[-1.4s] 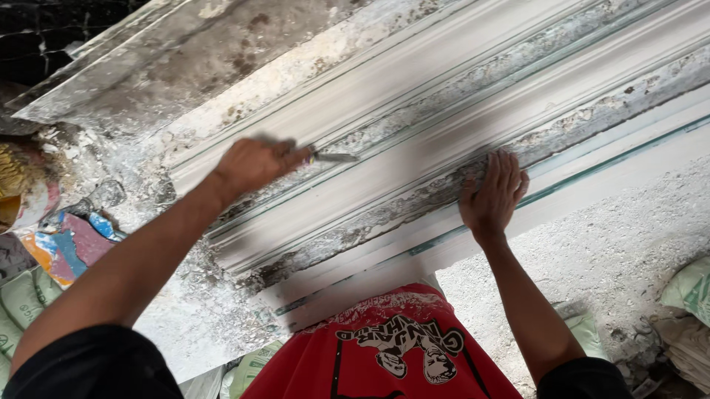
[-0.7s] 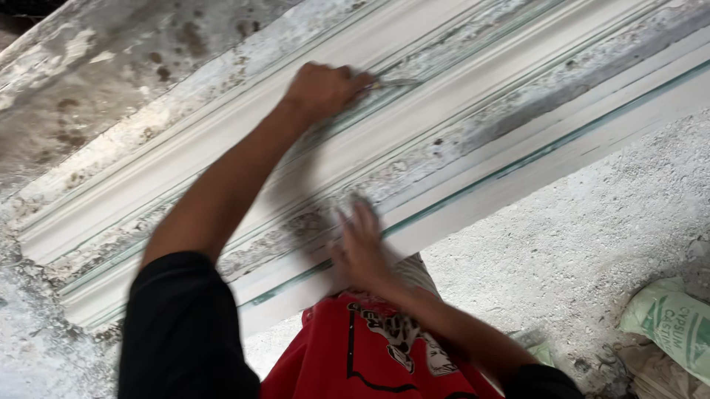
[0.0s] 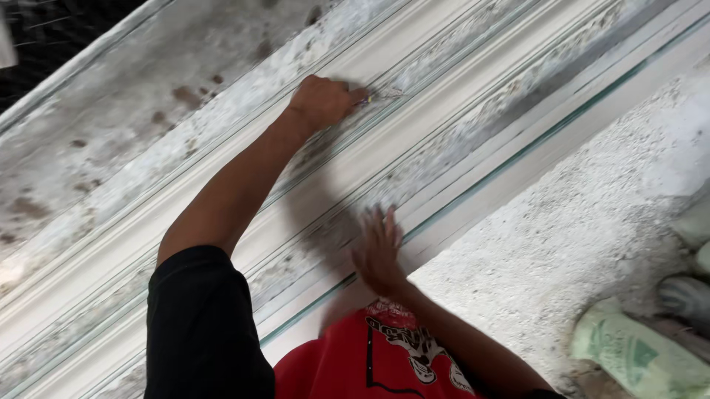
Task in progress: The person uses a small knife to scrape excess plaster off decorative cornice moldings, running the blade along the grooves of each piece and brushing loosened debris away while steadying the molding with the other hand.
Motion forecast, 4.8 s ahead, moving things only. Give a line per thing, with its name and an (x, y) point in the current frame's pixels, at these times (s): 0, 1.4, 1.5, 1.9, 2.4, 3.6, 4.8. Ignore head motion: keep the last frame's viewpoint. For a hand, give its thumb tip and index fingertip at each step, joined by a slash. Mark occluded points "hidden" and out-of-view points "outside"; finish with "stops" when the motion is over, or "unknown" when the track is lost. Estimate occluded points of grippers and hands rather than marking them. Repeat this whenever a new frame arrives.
small scraper knife with purple handle: (371, 99) outside outside outside outside outside (553, 110)
left hand: (357, 111)/(368, 95) outside outside outside outside outside/(654, 2) (566, 134)/(537, 118)
right hand: (352, 247)/(364, 213) outside outside outside outside outside (598, 47)/(587, 47)

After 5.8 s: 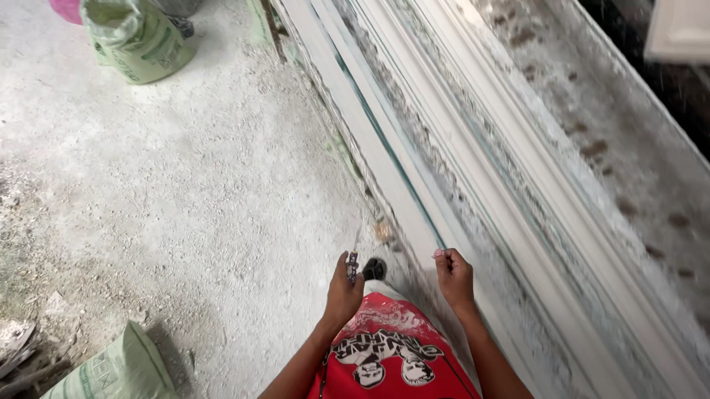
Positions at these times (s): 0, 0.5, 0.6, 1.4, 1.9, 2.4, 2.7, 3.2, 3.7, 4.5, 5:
small scraper knife with purple handle: (353, 259) (345, 85) (348, 55) (348, 34) (329, 5) (337, 8) (336, 1) (324, 12) (343, 40) (392, 119) (391, 113)
left hand: (358, 274)/(345, 252) (352, 99)/(339, 83) (353, 69)/(341, 54) (357, 41)/(342, 26) (340, 25)/(328, 20) outside outside (312, 9)/(317, 15) (330, 40)/(340, 45) (380, 117)/(390, 124) (378, 109)/(389, 119)
right hand: (437, 251)/(435, 255) (422, 126)/(440, 105) (419, 115)/(441, 96) (428, 138)/(453, 130) (429, 135)/(453, 129) (426, 126)/(450, 118) (427, 122)/(450, 116) (409, 187)/(406, 198) (374, 169)/(408, 192) (370, 153)/(403, 182) (369, 150)/(401, 175)

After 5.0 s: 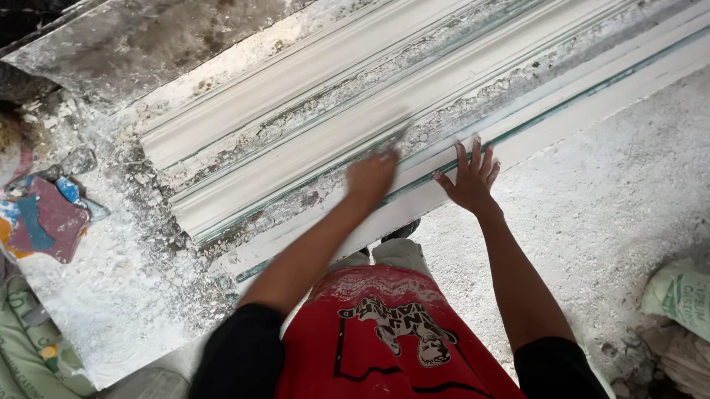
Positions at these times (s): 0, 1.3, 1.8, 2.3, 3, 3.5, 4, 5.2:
small scraper knife with purple handle: (389, 146) (464, 96) (519, 75) (583, 44) (605, 21) outside outside outside
left hand: (387, 162)/(395, 149) (462, 113)/(466, 97) (515, 94)/(520, 80) (571, 70)/(578, 51) (606, 33)/(601, 25) outside (669, 13)/(672, 0) outside
right hand: (429, 173)/(457, 136) (540, 116)/(578, 85) (536, 125)/(571, 98) (556, 132)/(570, 105) outside outside outside outside

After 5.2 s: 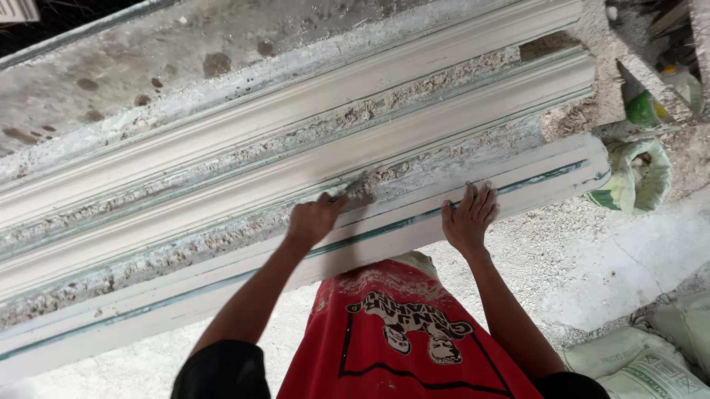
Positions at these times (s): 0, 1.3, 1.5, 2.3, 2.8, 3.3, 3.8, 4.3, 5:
small scraper knife with purple handle: (346, 193) (371, 194) (383, 187) (376, 189) (453, 160) (383, 182) (427, 168) (511, 141) (527, 136)
left hand: (334, 209)/(341, 197) (359, 209)/(371, 196) (370, 210)/(380, 195) (364, 209)/(376, 195) (444, 179)/(450, 169) (380, 198)/(387, 189) (422, 185)/(429, 175) (504, 162)/(510, 152) (528, 158)/(529, 145)
right hand: (443, 198)/(470, 178) (448, 200)/(480, 177) (448, 201)/(481, 177) (450, 199)/(482, 176) (459, 205)/(481, 184) (558, 144)/(579, 122) (559, 141)/(573, 123) (551, 147)/(565, 130) (548, 154)/(563, 135)

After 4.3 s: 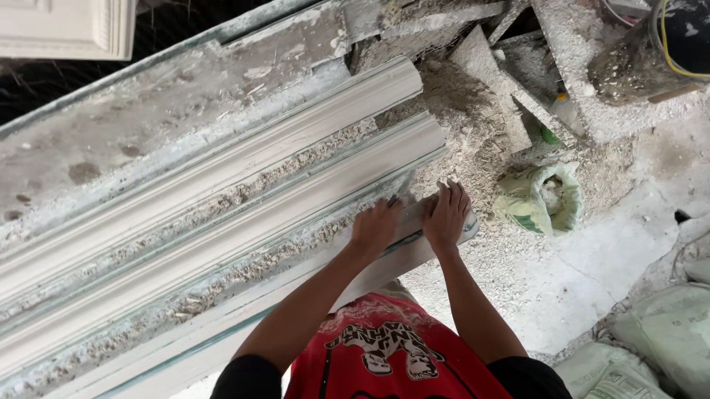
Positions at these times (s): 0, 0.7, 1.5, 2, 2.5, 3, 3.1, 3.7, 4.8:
small scraper knife with purple handle: (395, 197) (408, 192) (429, 175) (428, 181) (428, 181) (399, 196) (387, 195) (398, 201) (374, 231)
left hand: (391, 218)/(397, 208) (411, 213)/(412, 200) (432, 192)/(426, 186) (420, 209)/(417, 198) (426, 191)/(422, 177) (392, 198)/(399, 206) (382, 201)/(388, 207) (380, 228)/(394, 207) (373, 249)/(364, 228)
right hand: (433, 198)/(441, 181) (430, 206)/(440, 187) (424, 208)/(439, 188) (424, 207)/(438, 188) (437, 200)/(444, 185) (450, 204)/(454, 186) (449, 203)/(453, 186) (449, 204)/(457, 186) (464, 233)/(471, 213)

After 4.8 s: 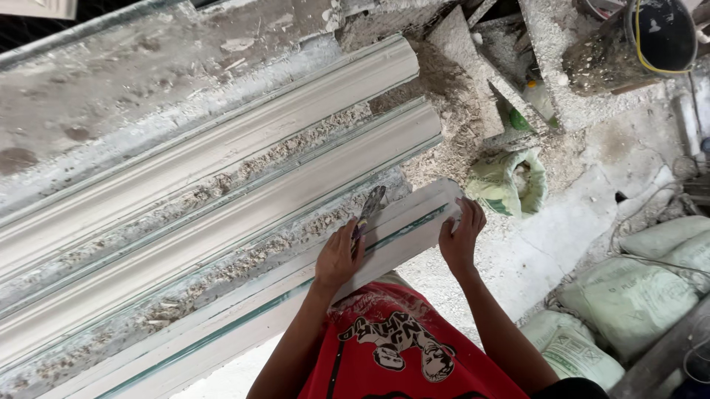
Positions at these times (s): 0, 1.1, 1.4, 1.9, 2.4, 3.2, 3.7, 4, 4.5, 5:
small scraper knife with purple handle: (364, 221) outside outside outside outside outside outside outside outside outside
left hand: (362, 239)/(353, 218) outside outside outside outside outside outside outside outside outside
right hand: (451, 220)/(459, 200) (258, 341)/(259, 336) outside outside outside outside outside outside outside outside

